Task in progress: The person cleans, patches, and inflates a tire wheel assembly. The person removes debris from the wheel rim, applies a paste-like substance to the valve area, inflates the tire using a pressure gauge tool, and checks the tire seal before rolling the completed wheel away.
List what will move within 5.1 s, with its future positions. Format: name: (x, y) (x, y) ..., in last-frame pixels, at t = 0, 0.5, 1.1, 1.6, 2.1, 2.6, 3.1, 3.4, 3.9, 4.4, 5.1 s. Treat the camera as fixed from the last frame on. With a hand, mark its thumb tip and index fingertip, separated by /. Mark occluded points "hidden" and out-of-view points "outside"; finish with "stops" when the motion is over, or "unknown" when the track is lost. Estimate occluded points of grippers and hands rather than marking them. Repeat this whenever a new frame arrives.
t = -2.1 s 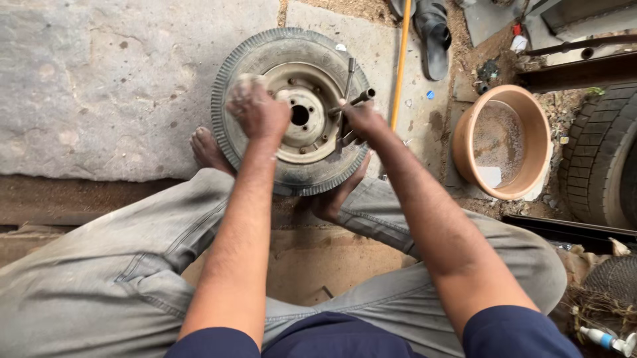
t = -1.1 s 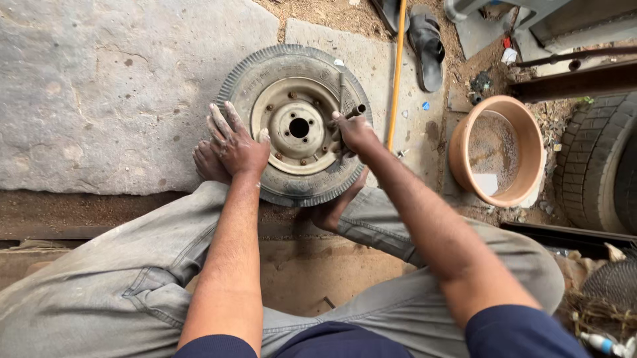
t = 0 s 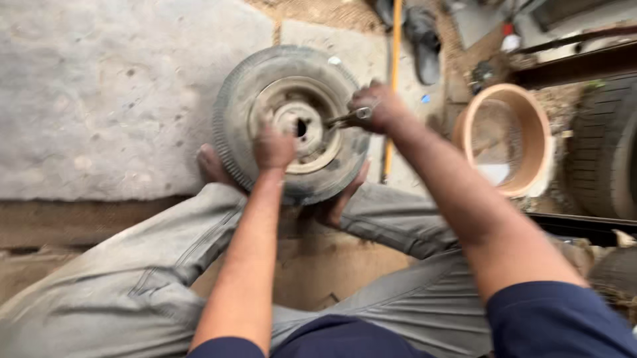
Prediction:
metal cross socket wrench: (347, 118) (337, 113) (346, 112) (337, 113) (343, 110) (344, 112) (346, 110) (348, 113) (348, 115) (340, 116) (348, 105)
left hand: (288, 128)/(257, 106) (288, 126)/(265, 97) (265, 125)/(226, 104) (271, 128)/(231, 101) (269, 126)/(231, 101) (287, 121)/(261, 98) (344, 115)/(361, 139) (341, 120)/(338, 142) (319, 101)/(315, 111) (317, 66)/(307, 81) (337, 109)/(327, 115)
right hand: (352, 131)/(355, 120) (339, 126)/(349, 102) (331, 113)/(343, 113) (321, 116)/(333, 119) (334, 123)/(336, 104) (336, 107)/(348, 117) (346, 121)/(325, 87) (346, 125)/(358, 101) (342, 120)/(355, 114) (335, 118)/(357, 135) (344, 111)/(343, 110)

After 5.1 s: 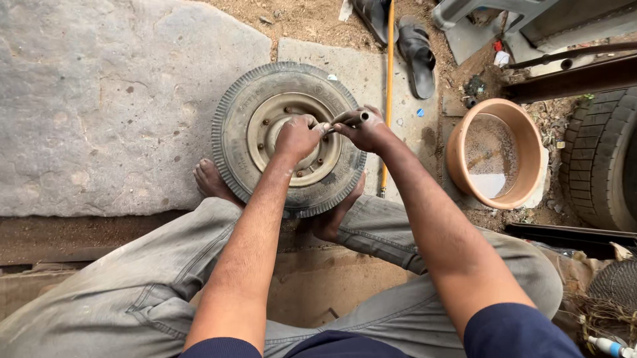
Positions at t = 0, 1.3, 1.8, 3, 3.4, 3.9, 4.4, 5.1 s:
metal cross socket wrench: (338, 122) (336, 135) (329, 134) (324, 145) (326, 148) (323, 147) (324, 134) (339, 131)
left hand: (327, 127)/(318, 133) (311, 143)/(304, 142) (300, 145)/(290, 142) (295, 130)/(297, 140) (295, 123)/(297, 139) (285, 112)/(288, 131) (310, 131)/(301, 145) (292, 144)/(290, 134)
right hand: (335, 129)/(334, 128) (331, 138)/(335, 129) (332, 150)/(350, 120) (319, 159)/(335, 140) (318, 157)/(339, 142) (313, 155)/(339, 143) (319, 137)/(322, 135) (332, 132)/(334, 128)

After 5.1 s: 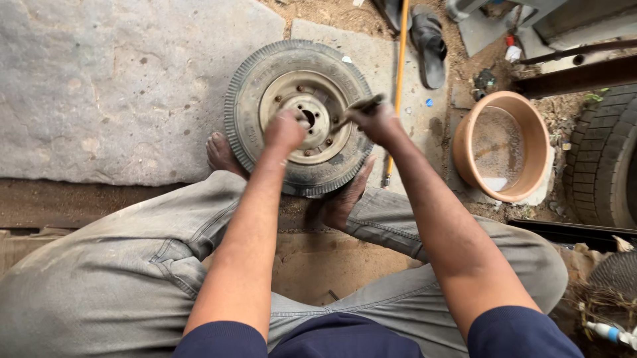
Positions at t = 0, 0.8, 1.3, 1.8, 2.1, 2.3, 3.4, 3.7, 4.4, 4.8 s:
metal cross socket wrench: (352, 114) (378, 108) (381, 108) (376, 111) (372, 113) (373, 114) (373, 114) (373, 114) (371, 115) (349, 127)
left hand: (304, 126)/(302, 117) (317, 142)/(333, 141) (316, 146)/(329, 142) (315, 144)/(330, 141) (320, 146)/(329, 143) (323, 145)/(328, 142) (321, 147)/(330, 143) (310, 147)/(331, 144) (313, 147)/(331, 143) (305, 127)/(313, 119)
right hand: (345, 114)/(347, 112) (375, 99)/(376, 100) (379, 97)/(380, 101) (374, 99)/(374, 105) (369, 102)/(365, 111) (369, 102)/(365, 112) (370, 102)/(365, 111) (370, 102)/(366, 111) (366, 106)/(367, 111) (345, 126)/(348, 125)

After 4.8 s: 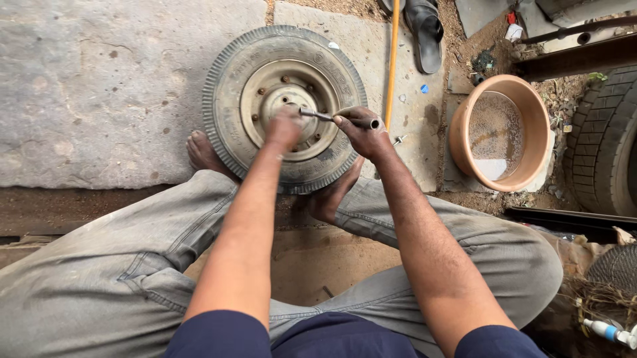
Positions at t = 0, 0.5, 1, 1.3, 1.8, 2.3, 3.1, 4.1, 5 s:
metal cross socket wrench: (338, 119) (331, 124) (335, 126) (341, 122) (336, 127) (336, 131) (333, 131) (323, 125) (323, 126)
left hand: (293, 119)/(301, 110) (351, 99)/(349, 98) (363, 121)/(362, 109) (357, 123)/(361, 116) (355, 126)/(361, 118) (338, 109)/(331, 110) (257, 121)/(201, 90) stops
right hand: (334, 119)/(337, 117) (328, 123)/(335, 130) (335, 143)/(331, 112) (329, 135)/(338, 125) (334, 145)/(338, 139) (328, 143)/(341, 124) (313, 138)/(329, 131) (322, 151)/(309, 111) (316, 135)/(330, 138)

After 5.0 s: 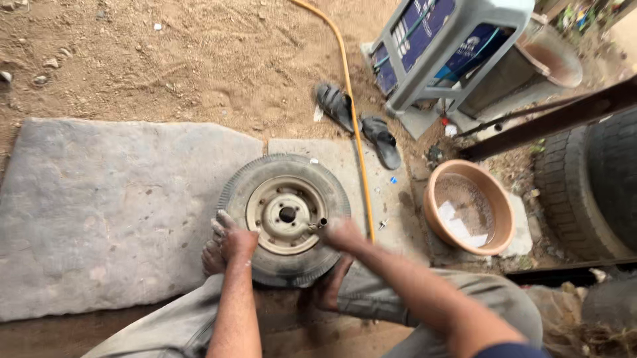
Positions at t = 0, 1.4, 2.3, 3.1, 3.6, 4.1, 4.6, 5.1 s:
metal cross socket wrench: (317, 226) (318, 234) (284, 253) (320, 227) (317, 228) (317, 224) (313, 224) (314, 229)
left hand: (260, 229)/(216, 210) (258, 228)/(213, 213) (242, 229)/(217, 217) (242, 233)/(216, 220) (243, 229)/(218, 217) (245, 228)/(219, 214) stops
right hand: (312, 234)/(325, 236) (310, 224)/(309, 250) (285, 253)/(282, 244) (315, 233)/(310, 230) (321, 231)/(313, 225) (310, 229)/(311, 206) (328, 240)/(302, 223) (314, 236)/(320, 217)

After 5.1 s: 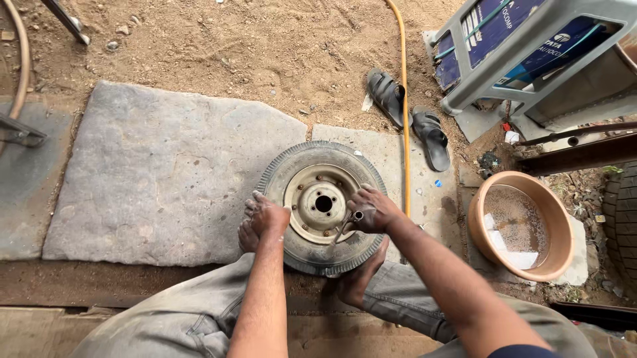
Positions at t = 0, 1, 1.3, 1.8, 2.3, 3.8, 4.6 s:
metal cross socket wrench: (348, 222) (343, 225) (342, 220) (350, 212) (350, 214) (393, 204) (358, 223)
left hand: (284, 209)/(250, 192) (299, 214)/(272, 195) (309, 216)/(289, 204) (307, 195)/(299, 197) (332, 209)/(315, 210) (320, 158)/(317, 162) (331, 205)/(327, 211)
right hand: (348, 229)/(357, 210) (345, 232)/(352, 226) (344, 222)/(349, 207) (358, 218)/(359, 199) (355, 235)/(355, 209) (383, 199)/(383, 200) (345, 228)/(351, 218)

